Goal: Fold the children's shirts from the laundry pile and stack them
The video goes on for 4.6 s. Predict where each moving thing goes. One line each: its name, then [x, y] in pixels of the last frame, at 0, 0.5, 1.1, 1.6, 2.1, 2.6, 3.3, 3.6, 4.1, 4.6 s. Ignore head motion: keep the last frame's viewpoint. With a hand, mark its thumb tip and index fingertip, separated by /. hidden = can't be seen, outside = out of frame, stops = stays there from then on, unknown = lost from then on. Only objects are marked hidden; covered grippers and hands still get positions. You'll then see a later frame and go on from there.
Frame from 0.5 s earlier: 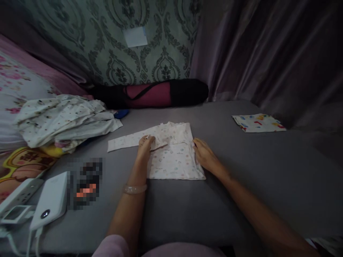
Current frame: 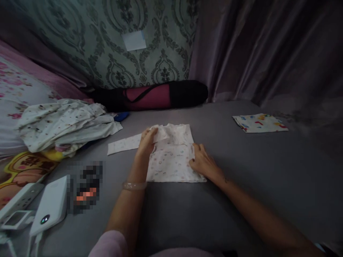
white patterned long-sleeve child's shirt: [173, 153] [176, 148] [175, 152] [174, 152] [173, 152] [174, 152] [178, 154] [173, 154] [180, 155] [177, 154]
left hand: [159, 128]/[157, 129] [222, 115]/[219, 114] [232, 128]/[234, 131] [191, 135]/[195, 131] [204, 137]/[199, 130] [202, 136]/[198, 128] [189, 133]/[190, 131] [159, 127]/[165, 130] [164, 132]/[164, 130] [159, 134]/[162, 125]
right hand: [194, 158]/[192, 147] [210, 171]/[206, 158] [219, 170]/[215, 171] unknown

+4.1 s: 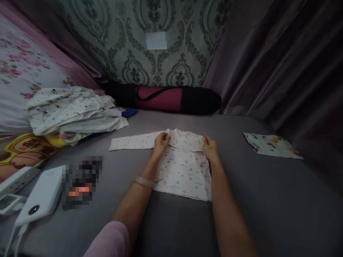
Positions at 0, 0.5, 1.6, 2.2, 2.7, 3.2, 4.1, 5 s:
left hand: [170, 137]/[170, 134] [165, 139]/[169, 129] [184, 145]/[185, 137] [179, 145]/[170, 135] [129, 140]/[126, 140] [122, 134]/[118, 133] [156, 131]/[159, 128] [166, 139]/[164, 134]
right hand: [204, 139]/[200, 135] [186, 144]/[189, 138] [186, 147]/[187, 138] [192, 145]/[199, 140] [188, 144]/[194, 139] [165, 153]/[164, 146] [192, 138]/[190, 136] [202, 144]/[198, 134]

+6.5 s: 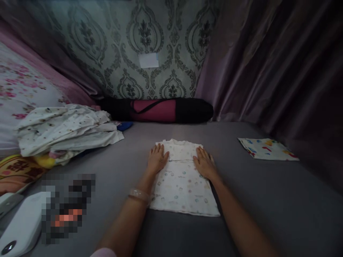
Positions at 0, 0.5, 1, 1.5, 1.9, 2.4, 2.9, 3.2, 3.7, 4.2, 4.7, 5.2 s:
left hand: [167, 153]/[162, 145] [167, 152]/[163, 145] [167, 152]/[163, 145] [168, 154]/[164, 147] [166, 157]/[163, 149] [158, 161]/[161, 152] [152, 161]/[153, 154] [148, 158]/[151, 155] [152, 163]/[149, 167] [160, 185]/[156, 171] [157, 222]/[162, 198] [137, 209]/[153, 201]

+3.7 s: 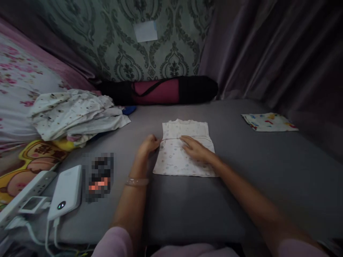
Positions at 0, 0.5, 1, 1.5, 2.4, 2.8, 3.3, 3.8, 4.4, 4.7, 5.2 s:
white patterned long-sleeve child's shirt: [185, 148] [185, 148] [185, 148] [187, 149] [192, 149] [189, 145] [189, 141] stops
left hand: [162, 141]/[160, 145] [172, 158]/[167, 147] [174, 183]/[175, 168] [156, 176]/[168, 170] [162, 159]/[161, 159] [164, 135]/[163, 138] [162, 131]/[164, 133] [163, 131]/[162, 131] [172, 133]/[171, 128] [182, 139]/[180, 131] [173, 139]/[165, 132]
right hand: [183, 146]/[178, 137] [205, 161]/[201, 148] [211, 184]/[204, 169] [226, 175]/[215, 172] [233, 159]/[228, 160] [213, 132]/[212, 134] [212, 128]/[210, 130] [210, 128]/[211, 131] [202, 130]/[200, 126] [184, 139]/[182, 132] [192, 138]/[195, 129]

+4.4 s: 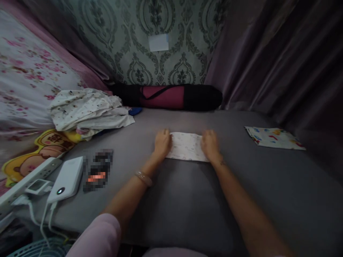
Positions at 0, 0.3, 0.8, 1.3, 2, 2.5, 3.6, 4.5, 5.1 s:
left hand: [171, 137]/[171, 133] [181, 144]/[180, 136] [171, 143]/[165, 136] [168, 142]/[164, 136] [164, 146]/[166, 141] [160, 145]/[163, 142] [159, 142]/[163, 138] [187, 143]/[185, 137] [188, 143]/[186, 136]
right hand: [201, 138]/[199, 134] [182, 145]/[182, 137] [191, 145]/[194, 136] [200, 143]/[204, 135] [183, 144]/[186, 135] [172, 144]/[176, 136] [198, 137]/[199, 135] [205, 143]/[209, 145] [198, 137]/[200, 138]

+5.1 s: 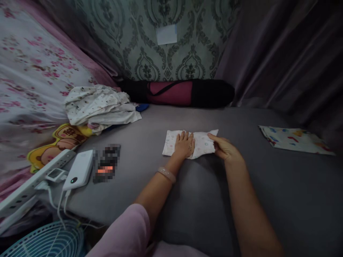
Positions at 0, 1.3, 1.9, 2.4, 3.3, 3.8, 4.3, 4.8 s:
white patterned long-sleeve child's shirt: [191, 144] [177, 144] [177, 143] [177, 143] [178, 143] [179, 142] [186, 126] [188, 141]
left hand: [194, 141]/[192, 134] [170, 139]/[166, 134] [168, 142]/[169, 138] [159, 137]/[163, 134] [170, 139]/[166, 142] [176, 136]/[174, 139] [186, 132]/[186, 129] [199, 134]/[198, 126]
right hand: [205, 135]/[207, 136] [177, 132]/[174, 132] [175, 138]/[181, 130] [167, 136]/[172, 127] [198, 135]/[192, 132] [209, 138]/[204, 136] [218, 134]/[215, 133] [222, 136]/[220, 134]

